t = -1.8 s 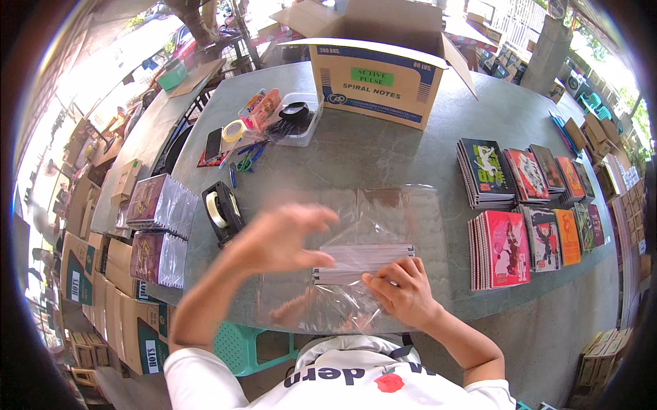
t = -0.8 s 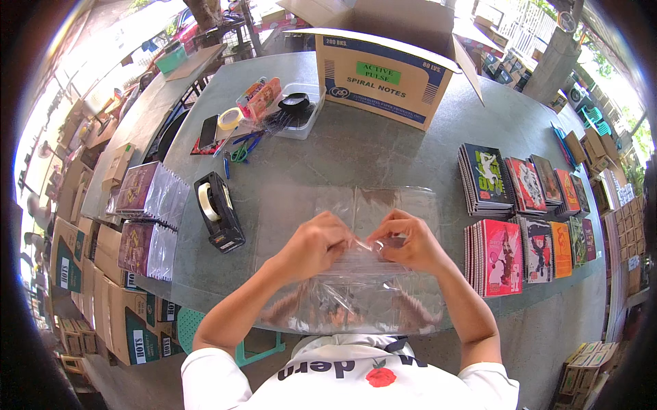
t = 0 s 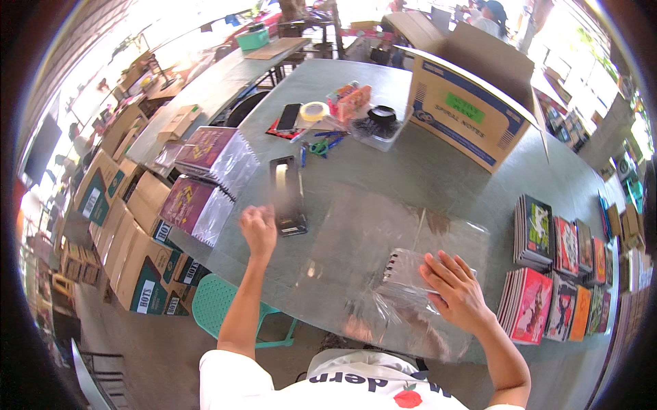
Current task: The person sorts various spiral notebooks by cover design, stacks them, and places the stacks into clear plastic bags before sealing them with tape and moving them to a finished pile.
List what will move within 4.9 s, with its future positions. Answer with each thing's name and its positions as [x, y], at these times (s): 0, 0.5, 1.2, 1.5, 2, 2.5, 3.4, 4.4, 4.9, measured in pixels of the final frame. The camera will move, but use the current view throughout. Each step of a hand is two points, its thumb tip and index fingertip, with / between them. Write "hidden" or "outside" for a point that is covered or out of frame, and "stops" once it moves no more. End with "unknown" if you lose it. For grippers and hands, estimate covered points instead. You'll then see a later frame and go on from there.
left hand: [272, 206]/[260, 200] [272, 235]/[265, 234] [425, 320]/[413, 320] [449, 313]/[457, 307] [403, 246]/[403, 249] [438, 273]/[448, 250] [434, 280]/[436, 277] [339, 293]/[346, 260] [468, 182]/[480, 134]
right hand: [431, 298]/[422, 269] [432, 297]/[422, 268] [426, 290]/[419, 250] [418, 287]/[419, 226] [449, 267]/[437, 267] [432, 308]/[458, 283] [428, 307]/[423, 289] [386, 275]/[389, 264] [439, 277]/[443, 269]

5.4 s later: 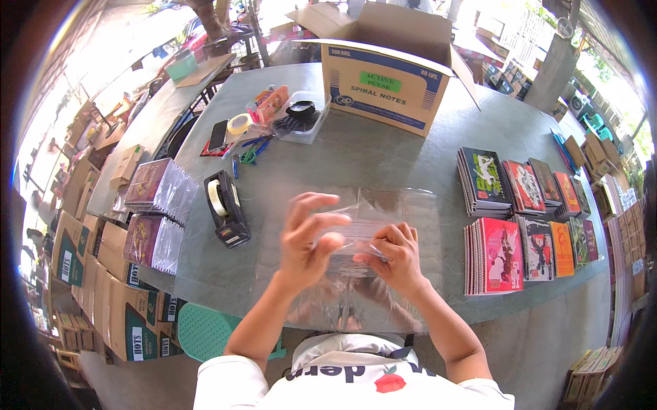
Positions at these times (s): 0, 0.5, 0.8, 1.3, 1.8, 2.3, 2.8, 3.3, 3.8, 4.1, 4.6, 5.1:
plastic-wrapped notebook bundle with purple cover: [361, 248] [351, 246] [356, 248] [348, 243] [343, 244] [348, 241] [345, 238] [309, 268] [131, 242] [136, 239] [146, 239] [146, 239]
left hand: [354, 259]/[344, 222] [337, 242]/[336, 217] [336, 252]/[347, 231] [339, 267]/[344, 265] [210, 225]/[216, 236] [226, 257]/[225, 262] [344, 264]/[334, 268] [274, 297]/[277, 283] [124, 258]/[127, 249] [129, 259]/[134, 249] [135, 252]/[133, 251] [492, 283]/[492, 264]
right hand: [361, 263]/[360, 247] [357, 252]/[368, 238] [368, 250]/[365, 224] [356, 258]/[343, 234] [376, 256]/[347, 232] [376, 254]/[347, 229] [360, 255]/[348, 233] [361, 251]/[340, 258] [197, 408]/[183, 396] outside outside [490, 373]/[482, 371]

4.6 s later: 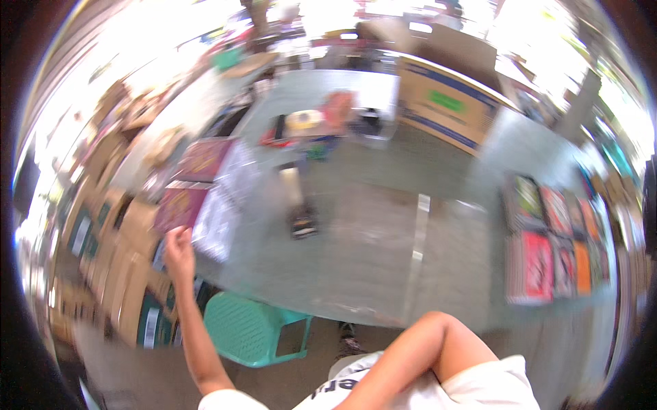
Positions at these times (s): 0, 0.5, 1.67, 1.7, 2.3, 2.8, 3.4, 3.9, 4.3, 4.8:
pink tennis notebook: [536, 266] [535, 265] [572, 264] [570, 265] [584, 242] [594, 236] [594, 239] [594, 242] [599, 256] [603, 272]
dark blue badminton notebook: [526, 200] [526, 200] [559, 195] [568, 206] [577, 272] hidden hidden hidden hidden hidden
white and navy martial arts notebook: [564, 269] [564, 269] [564, 269] [564, 269] [576, 252] [589, 263] [588, 286] hidden hidden hidden
orange gymnastics notebook: [582, 269] [582, 269] [582, 269] [582, 269] [582, 269] [564, 264] [588, 263] [580, 272] [582, 286] [584, 281]
black Savage basketball notebook: [569, 205] [569, 205] [569, 205] [569, 205] [569, 205] [569, 205] [566, 205] [594, 266] [597, 283] hidden
red and white baseball notebook: [555, 210] [555, 210] [555, 210] [555, 210] [555, 210] [555, 210] [555, 210] [555, 205] [611, 231] [598, 289]
left hand: [186, 229]/[181, 229] [527, 289]/[528, 272] [551, 209]/[556, 203] [556, 219]/[562, 215] [577, 273]/[581, 261] [564, 257]/[558, 247] [562, 224]/[562, 213] [557, 225]/[554, 207] [595, 240]/[599, 236] [588, 239]/[587, 235]
right hand: outside [526, 365]/[519, 365] [577, 266]/[572, 259] [578, 266]/[572, 261] [587, 269]/[582, 263] [596, 266]/[591, 259] [596, 266]/[590, 260] [596, 270]/[592, 264] [606, 281]/[597, 280] [599, 297]/[594, 293]

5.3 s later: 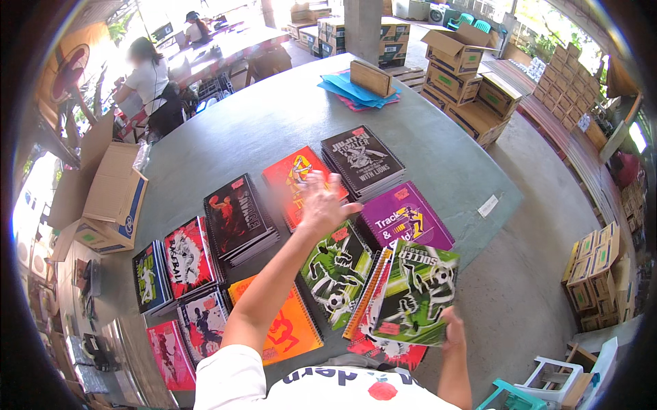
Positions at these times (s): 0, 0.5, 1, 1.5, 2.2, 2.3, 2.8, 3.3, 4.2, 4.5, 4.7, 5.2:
pink tennis notebook: hidden hidden hidden hidden hidden hidden hidden hidden [120, 375] [138, 383] [142, 381] [120, 369]
red and white baseball notebook: [388, 348] [384, 345] [354, 324] [344, 323] [347, 330] [347, 334] [345, 347] hidden hidden hidden hidden hidden
green soccer notebook: [416, 294] [431, 288] [446, 281] [447, 292] [448, 307] [448, 308] [449, 297] hidden hidden hidden hidden hidden
orange-red volleyball notebook: [302, 184] [422, 293] [401, 303] [362, 310] [358, 335] [357, 333] [366, 361] hidden hidden hidden hidden hidden
black jiujitsu notebook: [362, 158] [362, 158] [367, 155] [404, 303] [403, 309] [404, 309] [392, 338] hidden hidden hidden hidden hidden
purple Track & Field notebook: [407, 218] [407, 218] [407, 218] [413, 219] [410, 221] [412, 223] [398, 260] [393, 366] [91, 354] [116, 357] [110, 352] [94, 338]
left hand: [354, 202]/[329, 176] [366, 277]/[392, 280] [361, 178]/[360, 174] [377, 233]/[403, 225] [388, 229]/[363, 192] [385, 219]/[363, 187] [379, 194]/[371, 189] [256, 360]/[227, 351] [109, 371]/[106, 368] [123, 375]/[132, 370] [132, 373]/[139, 367] [108, 370]/[105, 347]
right hand: [459, 302]/[431, 295] [458, 300]/[433, 289] [430, 310]/[420, 300] [437, 325]/[414, 314] [411, 333]/[405, 321] [413, 332]/[405, 321] [443, 322]/[413, 316] [395, 396]/[380, 367] [98, 347]/[108, 355] [131, 355]/[136, 363] [140, 379]/[149, 374] [120, 377]/[124, 355]

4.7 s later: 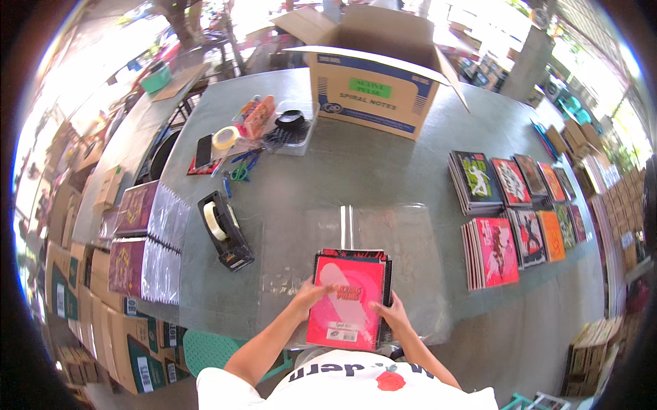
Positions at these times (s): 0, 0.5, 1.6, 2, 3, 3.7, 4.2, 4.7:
pink tennis notebook: [346, 301] [374, 274] [379, 299] [376, 257] stops
purple Track & Field notebook: [343, 242] [376, 205] hidden hidden hidden hidden hidden hidden
clear plastic wrapping sheet: [351, 269] [351, 269] [351, 269] [351, 269] [373, 269] [380, 266] stops
left hand: [338, 287]/[323, 280] [359, 271]/[346, 230] [351, 298]/[346, 269] [353, 308]/[349, 280] [434, 325]/[427, 319] [432, 317]/[426, 312] [426, 325]/[422, 323] [412, 308]/[416, 296]
right hand: [383, 294]/[375, 290] [401, 283]/[407, 249] [386, 305]/[404, 262] [386, 283]/[395, 278] [457, 262]/[443, 286] [438, 310]/[442, 307] [444, 300]/[443, 288] [467, 250]/[435, 260]

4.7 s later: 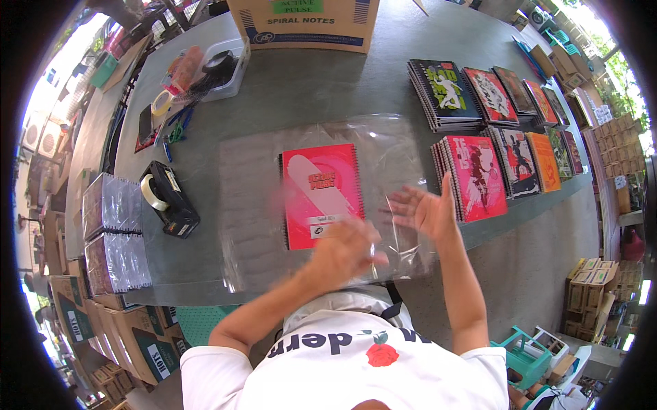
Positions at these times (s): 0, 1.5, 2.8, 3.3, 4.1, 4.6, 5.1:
pink tennis notebook: [322, 195] [322, 195] [358, 179] [327, 204] [289, 206] [283, 190] [287, 199]
dark blue badminton notebook: hidden hidden [254, 201] [244, 253] [340, 196] [326, 201] [327, 198]
clear plastic wrapping sheet: [326, 203] [325, 186] [321, 204] stops
left hand: [372, 254]/[374, 240] [341, 128]/[338, 123] [211, 193]/[205, 182] [232, 238]/[242, 217] [275, 202]/[269, 201] [292, 208]/[275, 185] [287, 189]/[277, 171]
right hand: [438, 175]/[400, 189] [315, 223]/[321, 204] [388, 192]/[386, 180] [300, 180]/[295, 173] [370, 202]/[373, 193] [357, 221]/[369, 196] [353, 178]/[363, 161]

